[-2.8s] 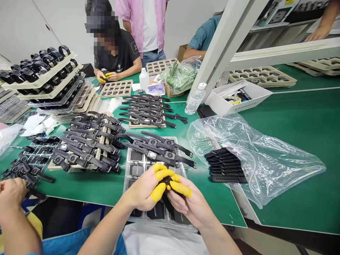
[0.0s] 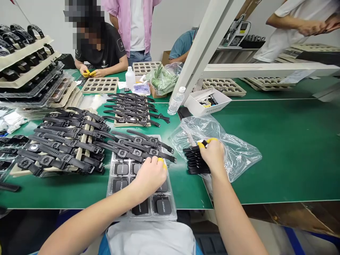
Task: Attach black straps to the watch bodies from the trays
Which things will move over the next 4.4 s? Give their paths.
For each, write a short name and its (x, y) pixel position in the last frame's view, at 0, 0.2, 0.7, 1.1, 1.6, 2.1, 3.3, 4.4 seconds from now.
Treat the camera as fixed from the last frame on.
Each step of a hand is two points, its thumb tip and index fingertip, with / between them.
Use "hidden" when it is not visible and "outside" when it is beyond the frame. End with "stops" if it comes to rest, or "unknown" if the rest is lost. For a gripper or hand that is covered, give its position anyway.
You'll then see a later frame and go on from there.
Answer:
black watch strap: (202, 145) (213, 143) (169, 184) (168, 181) (170, 183) (173, 195) (171, 184) (172, 173)
left hand: (159, 171)/(159, 171) (159, 169)/(159, 171) (154, 174)/(166, 168) (154, 172)/(166, 165) (157, 175)/(166, 168) (160, 173)/(159, 168) (157, 176)/(170, 165) (148, 167)/(147, 166)
right hand: (199, 141)/(205, 141) (204, 141)/(209, 141) (163, 176)/(159, 182) (165, 173)/(161, 179) (166, 172)/(165, 181) (166, 173)/(161, 181) (165, 170)/(163, 179) (181, 175)/(179, 171)

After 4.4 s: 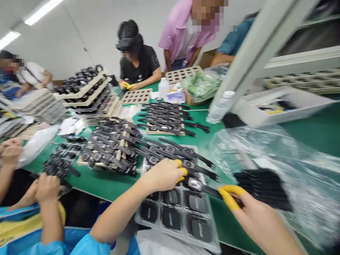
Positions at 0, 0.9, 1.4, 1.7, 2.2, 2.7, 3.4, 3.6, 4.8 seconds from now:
black smartwatch body: (171, 176) (171, 176) (171, 176) (173, 178) (182, 172) (186, 181) (191, 183) (192, 187) (163, 160)
black watch strap: hidden hidden (268, 170) (268, 169) (281, 168) (198, 205) (203, 205) (205, 206) (180, 178)
left hand: (182, 179)/(181, 177) (163, 168)/(172, 169) (166, 182)/(168, 176) (168, 176)/(167, 179) (178, 177)/(180, 179) (178, 185)/(198, 180) (186, 188)/(199, 180) (186, 191)/(195, 187) (168, 162)/(167, 160)
right hand: (228, 199)/(224, 193) (240, 179)/(231, 175) (267, 165)/(281, 171) (267, 166)/(279, 171) (265, 164)/(269, 164) (190, 188)/(186, 195) (196, 185)/(193, 194) (195, 186)/(193, 197) (191, 190)/(189, 203)

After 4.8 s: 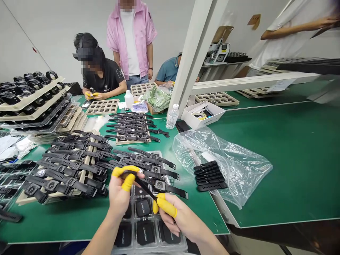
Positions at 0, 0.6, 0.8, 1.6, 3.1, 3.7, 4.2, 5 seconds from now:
black smartwatch body: (129, 174) (153, 187) (154, 190) (158, 193) (142, 186) (142, 186) hidden hidden
black smartwatch body: (124, 190) (124, 190) (124, 190) (124, 190) (124, 190) (126, 189) (147, 187) (155, 191)
black watch strap: (147, 189) (158, 208) (160, 206) (163, 211) (159, 191) (159, 191) (159, 191) hidden
black watch strap: hidden hidden hidden hidden hidden (216, 188) (223, 187) (164, 213)
left hand: (134, 175)/(134, 173) (150, 186)/(155, 175) (147, 194)/(162, 183) (154, 199)/(166, 186) (122, 192)/(126, 190) (120, 189)/(123, 189) (149, 192)/(152, 189) (149, 197)/(164, 187)
right hand: (156, 198)/(157, 212) (156, 192)/(156, 197) (152, 197)/(154, 202) (159, 190)/(157, 196) (197, 182)/(197, 182) (219, 183)/(227, 185) (219, 181)/(228, 185) (158, 202)/(155, 209)

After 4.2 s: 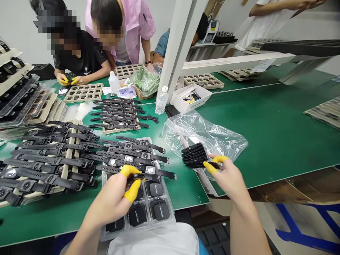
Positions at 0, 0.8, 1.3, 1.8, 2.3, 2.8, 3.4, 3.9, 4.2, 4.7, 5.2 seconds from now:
black smartwatch body: (135, 176) (144, 178) (139, 178) (142, 180) (145, 181) (140, 182) (142, 177) (142, 181) (145, 185) (146, 184) (144, 187)
black watch strap: (207, 165) (153, 197) (153, 190) (153, 193) (156, 194) (160, 203) (151, 194) (153, 191) (154, 198) (155, 196) (157, 193)
left hand: (138, 181)/(142, 176) (139, 184)/(154, 173) (140, 182)/(151, 173) (140, 184)/(153, 174) (144, 187)/(154, 173) (145, 184)/(148, 177) (144, 177)/(149, 167) (142, 185)/(152, 172) (142, 187)/(155, 175) (146, 190)/(154, 176) (140, 192)/(147, 173)
right hand: (204, 160)/(211, 163) (147, 188)/(145, 195) (150, 180)/(149, 188) (147, 184)/(148, 192) (149, 181)/(148, 187) (151, 183)/(149, 188) (149, 180)/(148, 188) (153, 178)/(151, 189) (150, 183)/(148, 193) (151, 182)/(150, 191) (147, 195)/(146, 191)

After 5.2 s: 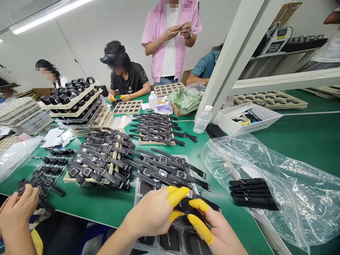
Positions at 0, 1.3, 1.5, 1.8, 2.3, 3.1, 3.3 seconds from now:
black smartwatch body: (183, 205) (146, 188) stops
black smartwatch body: hidden (195, 218) (195, 218) (196, 217) (197, 207) (194, 201) (195, 205)
black watch strap: (201, 217) (160, 193) stops
black watch strap: hidden (261, 208) (262, 209) (267, 209) (277, 208) (201, 224) (205, 226)
left hand: (178, 208)/(187, 191) (188, 232)/(183, 229) (192, 230)/(186, 225) (199, 234)/(192, 227) (197, 212)/(194, 208) (182, 206)/(203, 197) (184, 206)/(204, 200)
right hand: (187, 214)/(184, 211) (269, 204)/(279, 202) (265, 200)/(280, 202) unknown

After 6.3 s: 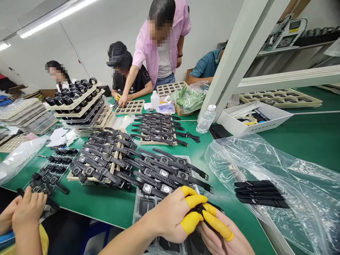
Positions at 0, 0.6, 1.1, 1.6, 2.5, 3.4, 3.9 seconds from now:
black smartwatch body: (198, 209) (200, 213) (202, 217) (202, 216) (192, 211) (192, 211) hidden
black smartwatch body: hidden hidden hidden hidden (172, 210) (167, 209) (192, 200)
black watch strap: hidden hidden hidden hidden hidden (280, 199) (212, 237)
left hand: (197, 216)/(209, 202) (198, 224)/(207, 212) (199, 230)/(199, 215) (195, 220)/(205, 199) (168, 207)/(168, 206) (163, 206)/(165, 212) (185, 203)/(201, 195)

